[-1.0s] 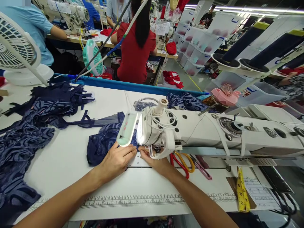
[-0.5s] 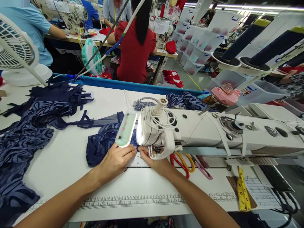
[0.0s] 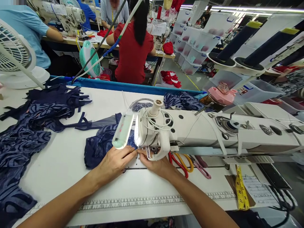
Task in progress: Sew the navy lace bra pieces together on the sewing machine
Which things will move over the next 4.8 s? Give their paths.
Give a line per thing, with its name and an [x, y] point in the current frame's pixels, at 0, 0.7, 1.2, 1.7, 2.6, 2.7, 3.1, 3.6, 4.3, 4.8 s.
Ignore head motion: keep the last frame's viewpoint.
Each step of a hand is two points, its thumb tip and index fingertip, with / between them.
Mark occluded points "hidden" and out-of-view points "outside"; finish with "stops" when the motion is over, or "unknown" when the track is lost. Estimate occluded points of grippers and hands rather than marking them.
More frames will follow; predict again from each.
navy lace bra: [103, 145] [103, 146] [103, 145] [103, 144] [102, 143] [101, 144] [102, 143] [102, 141] [113, 222] [137, 219]
left hand: [122, 155]/[136, 154] [129, 155]/[136, 154] [130, 156]/[137, 153] [131, 153]/[138, 152] [126, 152]/[135, 152] [125, 151]/[135, 151] [126, 150]/[135, 149] [129, 148]/[130, 149] [113, 180]/[109, 189] [137, 186]/[133, 185]

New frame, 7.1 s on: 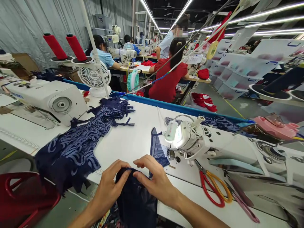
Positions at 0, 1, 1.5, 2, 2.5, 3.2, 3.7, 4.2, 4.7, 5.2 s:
navy lace bra: [135, 196] [156, 204] [161, 207] [162, 210] [163, 213] [150, 205] [135, 206] [138, 204] [134, 211] [119, 182]
scissors with red and yellow handles: [210, 182] [208, 181] [209, 212] [181, 215] [182, 216] [208, 186] stops
left hand: [128, 169]/[131, 170] [147, 179]/[148, 181] [152, 184]/[157, 185] [153, 188]/[159, 188] [153, 193]/[159, 193] [142, 173]/[141, 176] [132, 174]/[133, 176] [133, 170]/[133, 176] [124, 175]/[125, 176] unknown
right hand: [136, 173]/[134, 168] [218, 188]/[213, 179] [205, 210]/[208, 199] [178, 221]/[191, 221] [177, 222]/[189, 224] [169, 190]/[161, 181] [142, 182]/[139, 184] [145, 180]/[143, 183] [134, 180]/[133, 181] [132, 176]/[135, 179]

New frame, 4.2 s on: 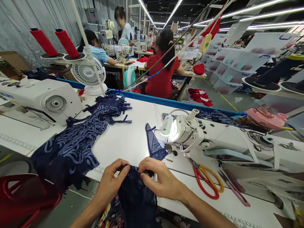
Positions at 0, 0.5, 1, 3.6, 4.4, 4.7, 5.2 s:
navy lace bra: [137, 196] [134, 203] [118, 177] hidden [151, 158] [147, 168] [150, 163]
left hand: [131, 165]/[131, 170] [122, 170]/[123, 171] unknown
right hand: [144, 173]/[141, 176] [133, 175]/[132, 175] [130, 170]/[133, 173] [171, 158]/[169, 155] [170, 161]/[164, 155] [179, 167]/[167, 153] [179, 166]/[168, 154]

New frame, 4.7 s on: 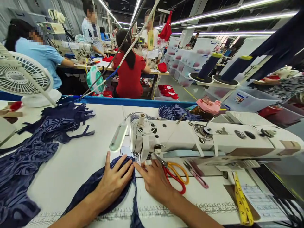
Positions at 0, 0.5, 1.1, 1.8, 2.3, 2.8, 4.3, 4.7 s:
navy lace bra: [112, 187] [114, 180] [115, 178] [118, 168] [123, 165] [123, 166] [121, 163] [122, 159]
left hand: [130, 173]/[135, 165] [130, 165]/[134, 161] [129, 164]/[135, 161] [115, 163]/[123, 162] [126, 166]/[133, 166] [126, 167]/[135, 164] [125, 169]/[135, 165] [128, 163]/[135, 160]
right hand: [147, 171]/[134, 160] [147, 170]/[136, 161] [145, 169]/[139, 166] [152, 184]/[139, 178] [149, 179]/[137, 179] [149, 181]/[136, 174] [149, 185]/[134, 175] [148, 183]/[134, 171]

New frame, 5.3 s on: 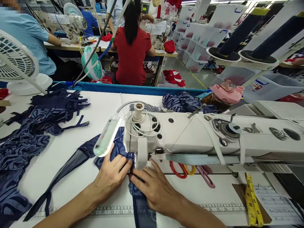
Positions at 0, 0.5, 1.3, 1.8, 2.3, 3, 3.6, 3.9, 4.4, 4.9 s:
navy lace bra: [119, 155] [118, 153] [118, 153] [119, 151] [118, 147] [115, 154] [112, 147] [112, 149] [102, 141] [98, 143]
left hand: [124, 164]/[131, 161] [124, 162]/[130, 159] [123, 165]/[131, 161] [122, 160]/[130, 158] [125, 157]/[131, 157] [127, 165]/[132, 164] [124, 162]/[132, 158] [125, 165]/[132, 161] [128, 160]/[133, 157] [121, 161]/[131, 157]
right hand: [145, 186]/[131, 177] [146, 187]/[131, 177] [147, 187]/[132, 175] [145, 182]/[130, 169] [146, 180]/[131, 169] [145, 180]/[130, 175] [146, 175]/[133, 165] [142, 182]/[130, 174] [143, 178]/[132, 166] [145, 169]/[134, 161]

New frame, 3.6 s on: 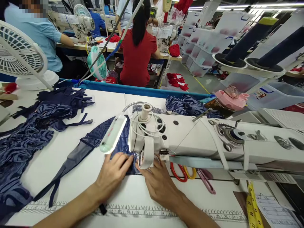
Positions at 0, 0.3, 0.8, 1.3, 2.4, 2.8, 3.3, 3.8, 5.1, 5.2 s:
navy lace bra: [114, 146] [114, 148] [104, 139] [101, 140] [100, 138] [100, 136] [100, 137] [98, 137] [103, 191] [104, 190]
left hand: [126, 162]/[133, 157] [127, 164]/[133, 161] [129, 159]/[135, 157] [122, 160]/[132, 156] [125, 156]/[131, 158] [126, 156]/[131, 157] [125, 161]/[133, 157] [122, 152]/[132, 151] unknown
right hand: [146, 176]/[134, 165] [142, 182]/[130, 173] [143, 178]/[132, 166] [146, 170]/[135, 161] [145, 166]/[134, 161] [145, 166]/[140, 170] [147, 166]/[143, 171] [146, 164]/[140, 164] [124, 188]/[123, 163] [127, 187]/[125, 165]

